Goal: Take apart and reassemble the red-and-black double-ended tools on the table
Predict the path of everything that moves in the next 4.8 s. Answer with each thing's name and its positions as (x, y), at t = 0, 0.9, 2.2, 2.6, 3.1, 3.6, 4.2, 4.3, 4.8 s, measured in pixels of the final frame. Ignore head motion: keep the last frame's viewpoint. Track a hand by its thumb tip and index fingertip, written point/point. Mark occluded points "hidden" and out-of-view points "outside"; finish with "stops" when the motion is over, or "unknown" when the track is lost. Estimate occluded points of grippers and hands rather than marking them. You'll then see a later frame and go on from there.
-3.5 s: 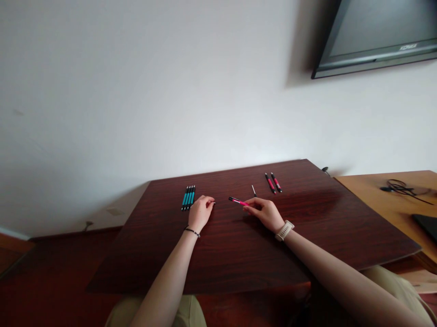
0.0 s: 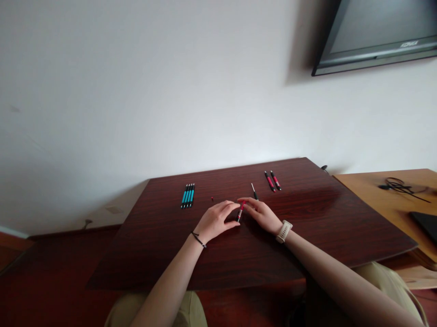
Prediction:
red pen barrel with black end: (241, 212) (225, 200) (221, 197) stops
left hand: (239, 224)/(241, 207) (228, 212)/(227, 187) (222, 209)/(224, 187) (221, 208)/(223, 187) (248, 210)/(250, 210) (247, 211)/(248, 212) (231, 194)/(231, 196) (230, 193)/(231, 196) (226, 196)/(227, 198)
right hand: (244, 206)/(238, 202) (241, 210)/(234, 201) (240, 211)/(234, 204) (240, 211)/(234, 204) (241, 214)/(237, 206) (239, 215)/(233, 200) stops

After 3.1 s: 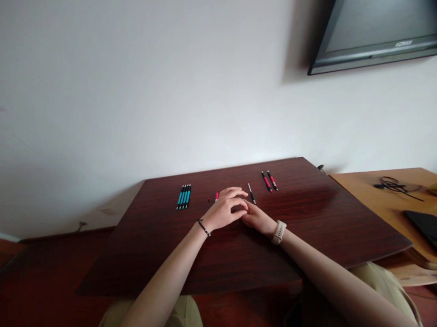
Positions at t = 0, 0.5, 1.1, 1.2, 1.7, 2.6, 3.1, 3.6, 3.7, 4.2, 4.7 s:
left hand: (244, 211)/(246, 211) (243, 212)/(244, 213) (227, 195)/(228, 197) (227, 194)/(227, 197) (223, 197)/(224, 199) (222, 197)/(223, 198) (240, 211)/(243, 213) (242, 217)/(245, 219) (242, 217)/(244, 219) (240, 213)/(241, 216) (227, 194)/(228, 196)
right hand: (237, 215)/(234, 207) (236, 217)/(230, 201) (233, 216)/(231, 202) (233, 216)/(231, 202) (233, 216)/(230, 203) (233, 216)/(231, 203) (236, 218)/(231, 198) (238, 223)/(232, 199) (238, 223)/(231, 199) (235, 221)/(230, 201) (247, 198)/(250, 202)

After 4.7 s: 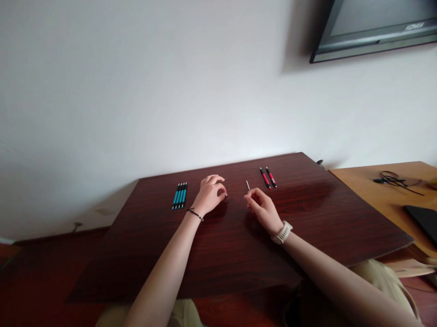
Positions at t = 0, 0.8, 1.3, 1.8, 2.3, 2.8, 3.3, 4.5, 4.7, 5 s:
black pen grip section: hidden hidden (252, 196) (252, 201) (248, 198) (239, 202) (241, 200) hidden hidden hidden
thin white ink refill: (248, 185) (248, 185) (249, 185) (247, 188) (241, 191) (226, 198) (221, 195) (227, 193) (228, 194) (237, 199)
left hand: (224, 192)/(225, 195) (227, 194)/(228, 196) (218, 198)/(225, 197) (215, 201)/(224, 202) (216, 200)/(223, 202) (218, 197)/(219, 196) (209, 194)/(209, 194) (213, 195)/(214, 197) (217, 197)/(218, 198) (229, 206)/(229, 208)
right hand: (245, 197)/(248, 201) (248, 194)/(250, 198) (249, 200)/(246, 189) (251, 203)/(247, 199) (252, 203)/(248, 196) (246, 206)/(236, 200) (248, 203)/(239, 197) (244, 209)/(239, 188) (244, 208)/(238, 189) (246, 205)/(241, 190)

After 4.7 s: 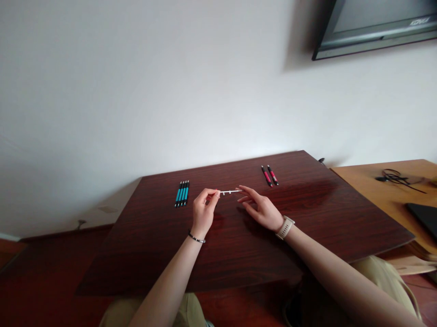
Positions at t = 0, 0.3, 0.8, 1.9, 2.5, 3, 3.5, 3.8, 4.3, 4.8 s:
thin white ink refill: (230, 192) (238, 196) (243, 202) (237, 194) stops
left hand: (219, 194)/(220, 195) (231, 203)/(231, 205) (242, 219)/(247, 218) (234, 211)/(242, 208) (237, 211)/(243, 207) stops
right hand: (246, 205)/(239, 186) (248, 202)/(242, 187) (250, 201)/(245, 185) (248, 200)/(242, 200) (249, 190)/(246, 186) (247, 193)/(246, 190) (247, 193)/(246, 189) (247, 192)/(246, 189) (250, 192)/(247, 185) (251, 195)/(247, 186)

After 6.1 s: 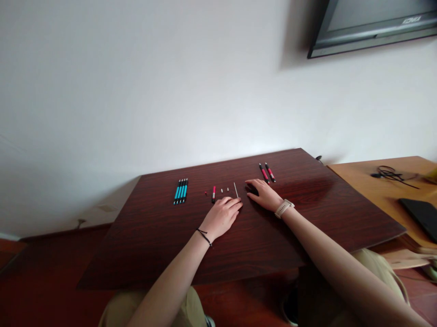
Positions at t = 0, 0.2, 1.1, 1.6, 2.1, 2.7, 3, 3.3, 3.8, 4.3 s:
right hand: (249, 193)/(245, 184) (250, 193)/(245, 183) (254, 186)/(253, 185) (248, 190)/(247, 188) (244, 197)/(241, 195) (247, 191)/(243, 190) (247, 194)/(244, 192) stops

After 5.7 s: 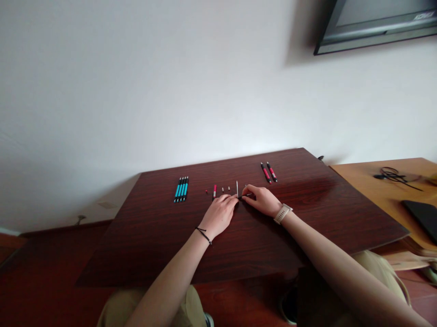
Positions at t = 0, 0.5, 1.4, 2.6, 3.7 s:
left hand: (233, 207)/(241, 203) (235, 204)/(236, 201) (233, 199)/(233, 203) (229, 196)/(229, 204) (229, 195)/(227, 210)
right hand: (244, 198)/(244, 197) (241, 200)/(241, 198) (245, 193)/(252, 202) stops

